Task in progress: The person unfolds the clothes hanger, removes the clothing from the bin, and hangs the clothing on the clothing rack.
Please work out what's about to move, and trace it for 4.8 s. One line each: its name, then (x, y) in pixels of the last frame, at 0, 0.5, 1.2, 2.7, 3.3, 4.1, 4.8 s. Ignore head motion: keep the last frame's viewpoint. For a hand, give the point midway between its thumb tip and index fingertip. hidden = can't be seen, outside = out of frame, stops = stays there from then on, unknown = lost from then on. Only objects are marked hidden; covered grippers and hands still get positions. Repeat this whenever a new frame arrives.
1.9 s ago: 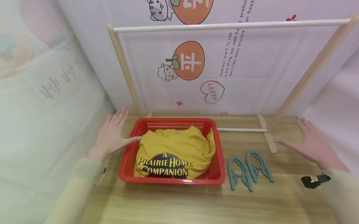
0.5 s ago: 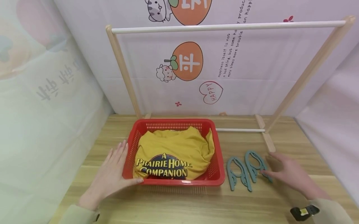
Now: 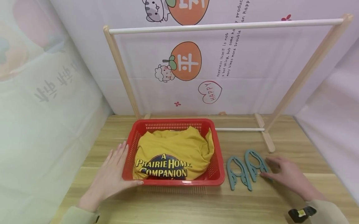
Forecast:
teal folding clothes hanger: (256, 164) (257, 163) (257, 163) (254, 148) (243, 133) (223, 133) (211, 135)
right hand: (266, 167) (267, 166) (270, 168) (266, 153) (254, 136) (237, 137) (225, 137)

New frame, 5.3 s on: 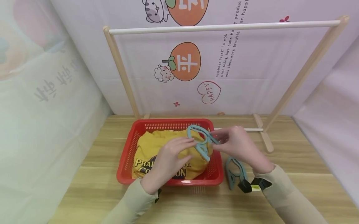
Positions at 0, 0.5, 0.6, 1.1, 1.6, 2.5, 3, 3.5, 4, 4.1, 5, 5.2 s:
teal folding clothes hanger: (200, 140) (199, 146) (198, 146) (197, 149) (196, 148) (191, 137) (192, 127) (190, 123) (184, 128) stops
left hand: (199, 149) (196, 149) (195, 149) (195, 148) (188, 143) (176, 132) (173, 129) (173, 129) (184, 131) (184, 132) (186, 135) (187, 134)
right hand: (214, 141) (209, 146) (209, 146) (208, 145) (217, 137) (226, 139) (222, 139) (221, 135) (217, 136) stops

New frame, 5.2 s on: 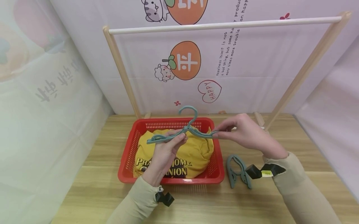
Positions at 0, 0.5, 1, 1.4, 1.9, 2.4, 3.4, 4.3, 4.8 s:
teal folding clothes hanger: (187, 128) (182, 125) (180, 125) (183, 126) (183, 126) (175, 121) (174, 120) (181, 122) (183, 120)
left hand: (187, 133) (182, 130) (181, 129) (183, 131) (182, 130) (175, 125) (175, 124) (180, 127) (175, 125)
right hand: (218, 137) (227, 125) (236, 126) (239, 121) (240, 121) (245, 122) (242, 122) (228, 131) (230, 131)

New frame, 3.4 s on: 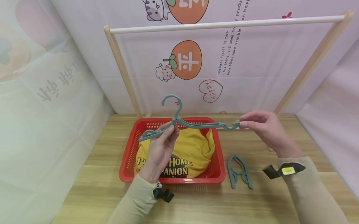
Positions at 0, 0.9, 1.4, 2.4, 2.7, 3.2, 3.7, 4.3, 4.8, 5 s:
teal folding clothes hanger: (176, 119) (182, 122) (184, 120) (189, 119) (192, 115) (192, 119) (193, 119) (202, 104) (207, 98) (207, 99)
left hand: (176, 124) (182, 127) (177, 125) (159, 124) (148, 117) (152, 114) (155, 115) (136, 110) (136, 117) (137, 118)
right hand: (243, 122) (229, 131) (232, 131) (237, 130) (239, 129) (239, 130) (240, 129) (248, 122) (250, 119) (251, 119)

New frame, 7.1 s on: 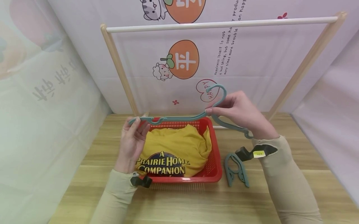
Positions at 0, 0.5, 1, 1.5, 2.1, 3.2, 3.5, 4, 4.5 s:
teal folding clothes hanger: (206, 113) (209, 111) (212, 114) (213, 120) (214, 122) (218, 123) (218, 123) (220, 122) (224, 116)
left hand: (142, 119) (148, 125) (146, 131) (149, 136) (151, 139) (153, 146) (151, 145) (148, 136) (147, 123)
right hand: (211, 111) (214, 108) (218, 112) (218, 117) (219, 119) (223, 121) (223, 120) (226, 118) (230, 113)

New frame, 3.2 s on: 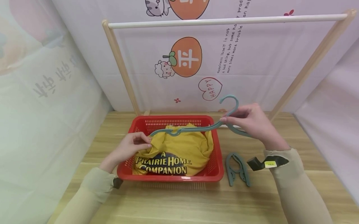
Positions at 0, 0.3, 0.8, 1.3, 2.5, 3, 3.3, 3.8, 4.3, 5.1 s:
teal folding clothes hanger: (220, 122) (221, 122) (223, 121) (227, 116) (231, 110) (231, 111) (231, 111) (224, 112) (212, 110) (214, 107)
yellow printed T-shirt: (173, 151) (173, 151) (173, 151) (171, 149) (169, 145) (170, 150) (170, 148) (170, 147) stops
left hand: (154, 145) (153, 144) (150, 134) (149, 122) (151, 104) (157, 122) (158, 118) (168, 115) (175, 111) (172, 113)
right hand: (226, 120) (226, 120) (229, 118) (233, 112) (237, 107) (237, 108) (238, 107) (232, 108) (217, 106) (221, 102)

